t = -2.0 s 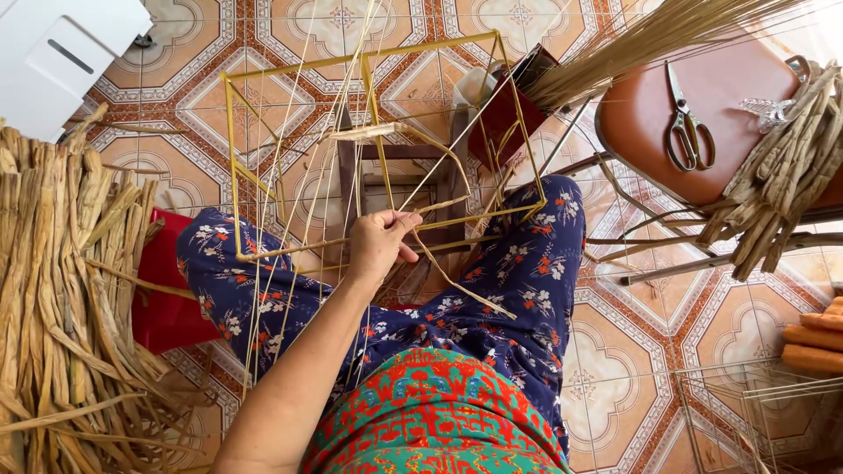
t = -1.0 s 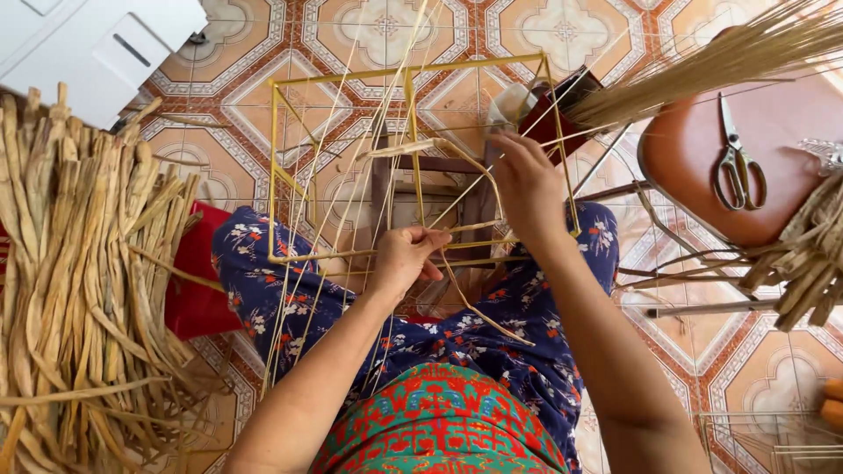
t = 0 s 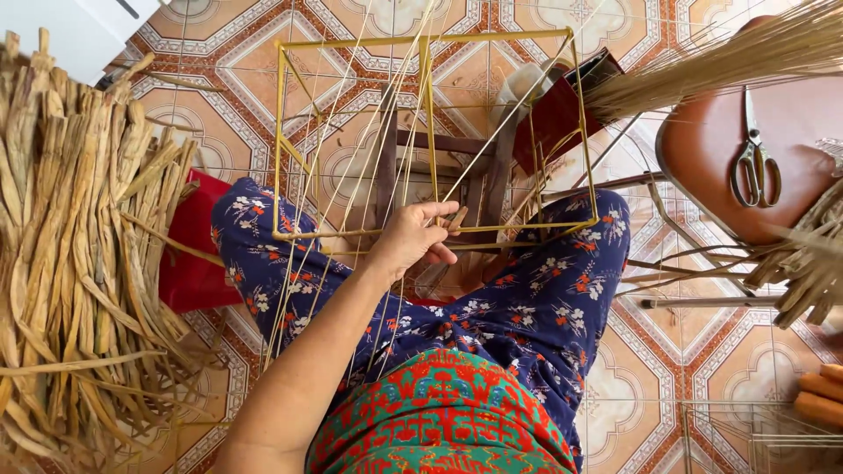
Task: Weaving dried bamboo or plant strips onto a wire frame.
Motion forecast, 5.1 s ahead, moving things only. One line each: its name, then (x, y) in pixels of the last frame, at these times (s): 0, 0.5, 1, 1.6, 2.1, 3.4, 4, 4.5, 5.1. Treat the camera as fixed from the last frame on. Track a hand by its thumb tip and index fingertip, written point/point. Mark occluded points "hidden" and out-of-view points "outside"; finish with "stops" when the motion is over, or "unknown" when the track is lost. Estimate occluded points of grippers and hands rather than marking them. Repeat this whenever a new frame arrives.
flat dried plant strip: (553, 198) (514, 232) (497, 237) (560, 277) (577, 285) (540, 208) (549, 217) (563, 226) (562, 227)
thin bamboo stick: (507, 121) (509, 134) (510, 125) (514, 130) (514, 119) (538, 130) (526, 131) (529, 118) (529, 128)
left hand: (443, 233)/(455, 205) (441, 227)/(456, 223) (445, 227)/(455, 218) (454, 222)/(456, 224) (448, 222)/(453, 226) (460, 217)/(454, 235) (459, 219)/(450, 238) (448, 226)/(450, 231) (450, 230)/(456, 233)
right hand: (762, 325)/(735, 302) (528, 247)/(521, 234) (516, 246)/(508, 231) (462, 238)/(463, 228) (461, 231)/(468, 219) (476, 252)/(472, 254) (455, 236)/(453, 216) (455, 249)/(455, 245) (475, 259)/(472, 251)

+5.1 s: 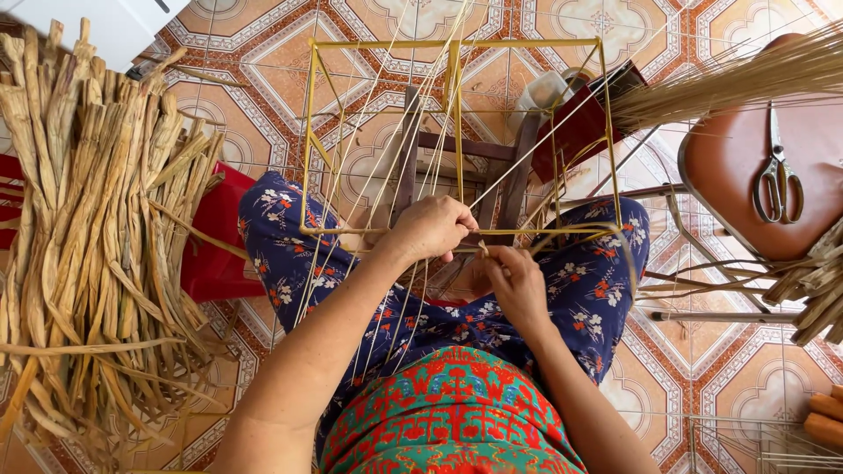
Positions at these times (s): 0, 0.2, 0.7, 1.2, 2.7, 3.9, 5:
flat dried plant strip: (580, 230) (580, 232) (589, 231) (588, 231) (605, 225) (561, 229) (558, 200)
left hand: (467, 230)/(473, 234) (477, 229)/(467, 241) (475, 227)/(472, 224) (472, 230)/(471, 221) (480, 232)/(477, 228) (474, 216)/(460, 223) (479, 240)/(475, 230)
right hand: (490, 259)/(488, 252) (508, 254)/(509, 247) (500, 228)/(505, 222) (489, 232)/(486, 224) (506, 222)/(501, 215) (475, 247)/(480, 237) (592, 170)/(579, 145)

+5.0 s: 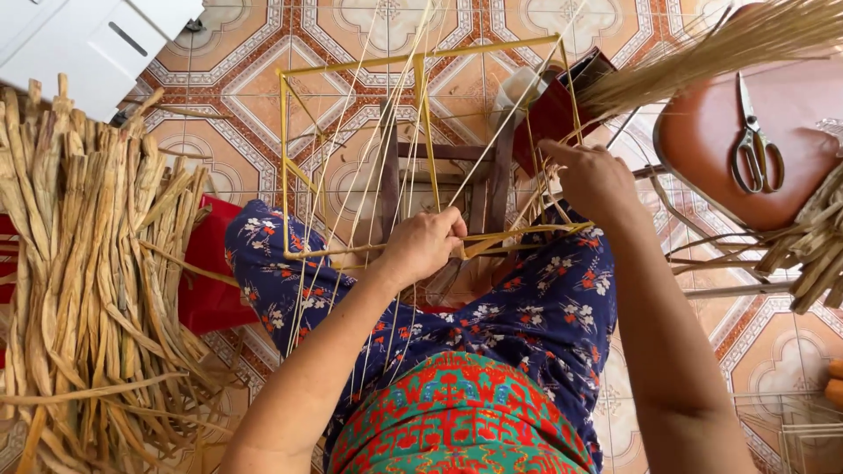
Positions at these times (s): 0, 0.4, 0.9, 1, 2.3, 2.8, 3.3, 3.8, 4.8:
flat dried plant strip: (533, 198) (548, 233) (529, 297) (537, 299) (544, 172) (525, 218) (508, 241) (541, 124) (506, 146)
thin bamboo stick: (507, 121) (504, 129) (506, 132) (506, 129) (499, 131) (507, 136) (489, 120) (483, 111) (366, 117)
left hand: (461, 245)/(456, 236) (460, 246)/(457, 238) (461, 246)/(457, 238) (461, 246)/(457, 238) (451, 245)/(455, 241) (457, 245)/(459, 227) (465, 230)/(456, 232) (462, 227)/(449, 231) (425, 221)/(424, 209)
right hand: (563, 165)/(547, 142) (557, 237)/(559, 223) (534, 304)/(539, 297) (547, 321)/(551, 307) (479, 265)/(476, 243) (458, 263)/(461, 257) (459, 261)/(451, 271) (616, 111)/(595, 122) (452, 214)/(449, 194)

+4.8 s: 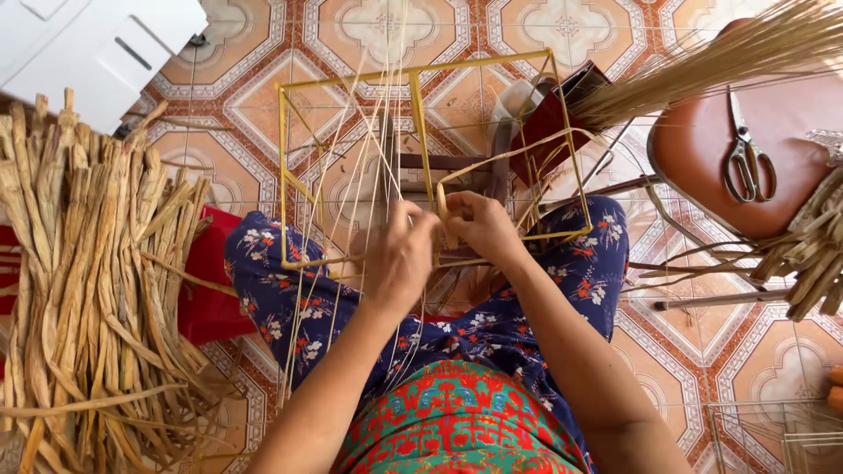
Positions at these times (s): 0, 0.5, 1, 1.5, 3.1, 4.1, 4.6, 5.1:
yellow wire frame: (424, 159) (424, 170) (416, 175) (423, 176) (429, 162) stops
flat dried plant strip: (507, 153) (473, 169) (468, 149) (471, 160) (467, 150) (462, 150) (465, 148) (470, 146)
thin bamboo stick: (369, 125) (488, 116) (482, 109) (508, 92) (503, 109) (493, 133) (487, 129) (493, 121)
thin bamboo stick: hidden hidden hidden hidden hidden (504, 154) (475, 190) (476, 188)
left hand: (427, 226)/(426, 215) (456, 251)/(445, 244) (448, 242)/(436, 253) (453, 242)/(446, 247) (461, 239)/(451, 243) (456, 234)/(452, 226) stops
right hand: (453, 219)/(450, 200) (483, 97)/(469, 105) (518, 74)/(514, 63) (748, 99)/(777, 87) unknown

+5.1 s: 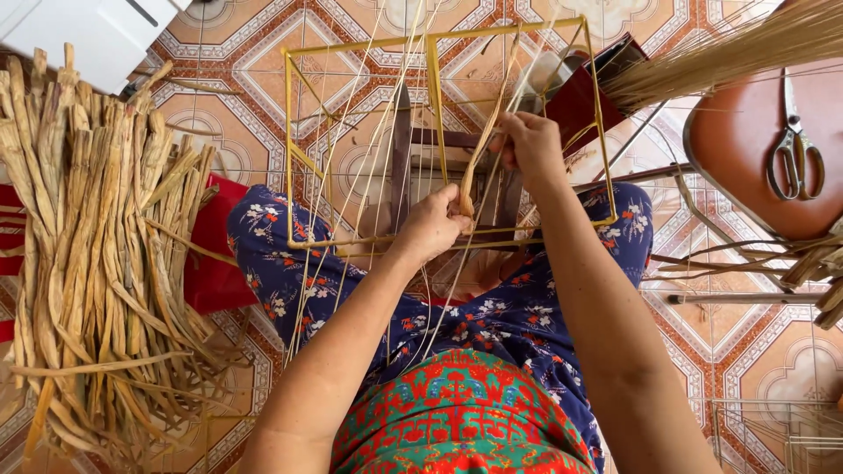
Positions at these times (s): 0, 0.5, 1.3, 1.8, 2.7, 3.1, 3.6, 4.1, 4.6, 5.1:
flat dried plant strip: (489, 125) (483, 126) (475, 126) (472, 125) (481, 130) (497, 138) (535, 147) (547, 197) (526, 277) (529, 295)
thin bamboo stick: (515, 99) (507, 99) (484, 112) (470, 112) (473, 116) (502, 118) (563, 127) (556, 141) (510, 109) (510, 131)
thin bamboo stick: (491, 171) (482, 178) (479, 198) (470, 212) stops
left hand: (468, 220)/(465, 210) (467, 219)/(465, 210) (465, 217)/(467, 204) (464, 216)/(457, 180) (467, 219)/(461, 156) (469, 220)/(469, 165) (468, 221)/(475, 225) (473, 214)/(473, 230) (461, 203)/(452, 186) (479, 222)/(461, 197)
right hand: (508, 113)/(496, 124) (494, 121)/(482, 127) (473, 254)/(473, 252) (479, 239)/(462, 246) (476, 207)/(465, 212) (474, 206)/(463, 209) (472, 216)/(466, 207) (498, 246)/(495, 244) (510, 266)/(508, 277) (498, 259)/(490, 274)

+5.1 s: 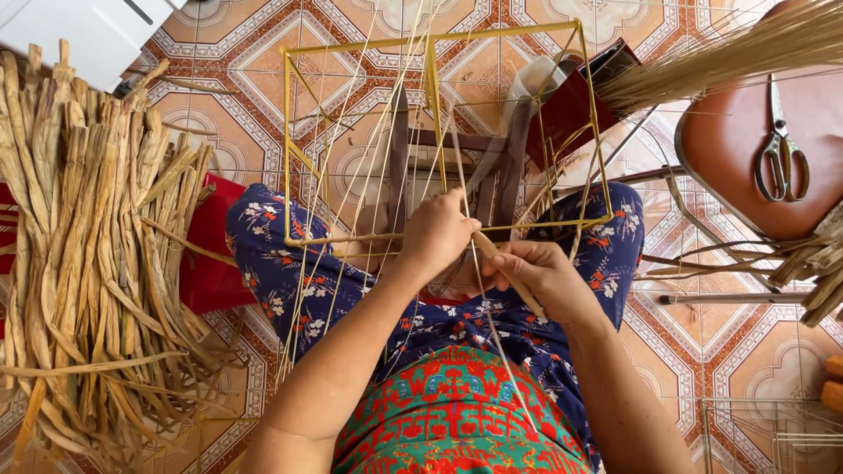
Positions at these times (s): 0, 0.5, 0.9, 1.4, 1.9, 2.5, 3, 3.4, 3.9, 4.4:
flat dried plant strip: (527, 292) (517, 299) (536, 151) (572, 255) (659, 179) (574, 184) (570, 271) (574, 221) (602, 251) (596, 191)
thin bamboo stick: (507, 132) (505, 117) (534, 125) (538, 122) (531, 125) (511, 109) (517, 105) (533, 94) (537, 94) (540, 102)
left hand: (476, 222)/(459, 197) (468, 213)/(453, 194) (480, 221)/(460, 204) (479, 225)/(474, 227) (482, 232)/(473, 238) (488, 219)/(478, 240) (471, 223)/(475, 222) (479, 241)/(480, 225) (483, 241)/(478, 228) (489, 221)/(485, 229)
right hand: (496, 257)/(488, 273) (484, 250)/(474, 263) (555, 148)/(519, 151) (592, 273)/(586, 269) (758, 238)/(721, 248) (493, 251)/(493, 239) (591, 276)/(579, 289) (612, 226)/(585, 229) (716, 307)/(668, 261) unknown

